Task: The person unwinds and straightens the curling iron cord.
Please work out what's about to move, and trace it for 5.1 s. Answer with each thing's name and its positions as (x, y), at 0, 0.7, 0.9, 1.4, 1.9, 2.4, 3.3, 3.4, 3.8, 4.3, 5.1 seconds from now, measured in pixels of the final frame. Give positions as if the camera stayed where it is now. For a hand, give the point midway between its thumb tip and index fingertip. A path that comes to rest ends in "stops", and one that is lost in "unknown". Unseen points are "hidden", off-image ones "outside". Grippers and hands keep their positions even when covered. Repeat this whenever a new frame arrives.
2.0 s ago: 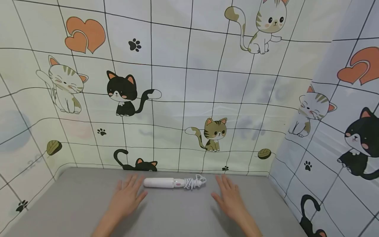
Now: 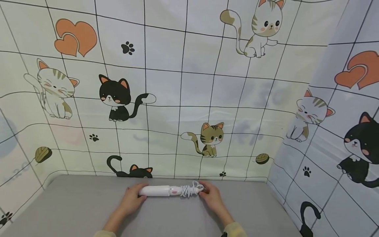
white curling iron with cord: (170, 191) (169, 197) (168, 198) (167, 205) (168, 212) (166, 214) (167, 214) (167, 213) (167, 214) (163, 208) (159, 206)
left hand: (149, 191) (147, 197) (145, 198) (145, 205) (148, 212) (146, 214) (146, 214) (147, 214) (146, 215) (142, 211) (137, 210)
right hand: (201, 188) (205, 195) (205, 197) (207, 199) (212, 206) (209, 210) (210, 211) (211, 206) (214, 202) (225, 196) (227, 199)

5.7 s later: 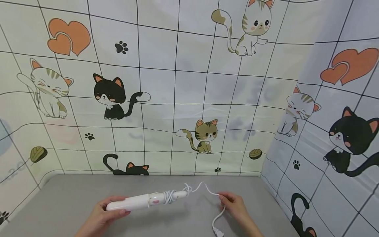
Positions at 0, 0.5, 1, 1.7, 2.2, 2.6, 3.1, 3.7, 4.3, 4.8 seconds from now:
white curling iron with cord: (149, 200) (147, 203) (148, 203) (149, 204) (148, 205) (146, 206) (140, 202) stops
left hand: (127, 207) (126, 208) (127, 209) (128, 208) (126, 211) (125, 211) (119, 208) stops
right hand: (221, 196) (226, 196) (229, 198) (226, 193) (206, 192) (201, 201) (210, 199) (212, 192) (194, 193) (199, 194)

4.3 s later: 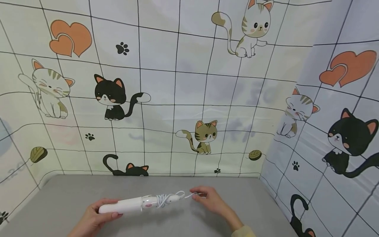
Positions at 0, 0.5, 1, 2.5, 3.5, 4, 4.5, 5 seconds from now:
white curling iron with cord: (140, 203) (140, 204) (142, 203) (137, 199) (132, 201) (136, 204) (126, 196) (129, 196)
left hand: (120, 209) (119, 209) (122, 207) (114, 206) (110, 208) (116, 208) (106, 203) (107, 204)
right hand: (194, 194) (199, 194) (209, 190) (191, 193) (199, 200) (210, 194) (221, 194) (215, 192)

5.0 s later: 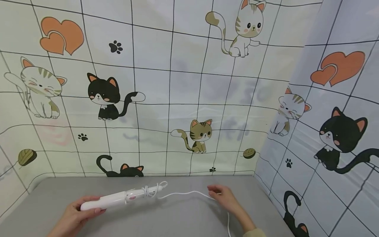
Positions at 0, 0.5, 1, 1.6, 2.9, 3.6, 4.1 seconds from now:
white curling iron with cord: (124, 197) (124, 199) (123, 200) (123, 201) (116, 201) (117, 203) (117, 205)
left hand: (101, 205) (101, 207) (101, 208) (100, 208) (91, 210) stops
right hand: (210, 191) (185, 193) (174, 199) (175, 206) (195, 195) (193, 186) (183, 176)

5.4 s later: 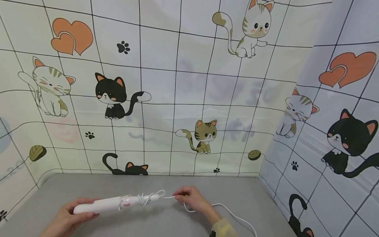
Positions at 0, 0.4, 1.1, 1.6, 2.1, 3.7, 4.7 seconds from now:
white curling iron with cord: (118, 203) (119, 207) (112, 201) (114, 199) (115, 202) (110, 209) (103, 201)
right hand: (177, 197) (183, 193) (196, 187) (192, 188) (181, 185) (176, 188) (184, 185)

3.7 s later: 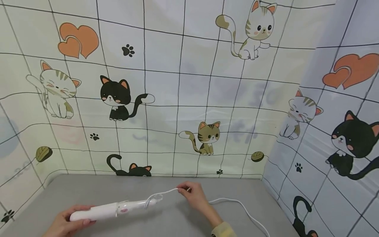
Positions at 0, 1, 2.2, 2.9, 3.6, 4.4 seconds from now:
white curling iron with cord: (115, 209) (107, 202) (109, 202) (104, 201) stops
right hand: (179, 190) (188, 186) (162, 200) (173, 194) (185, 188) (185, 192)

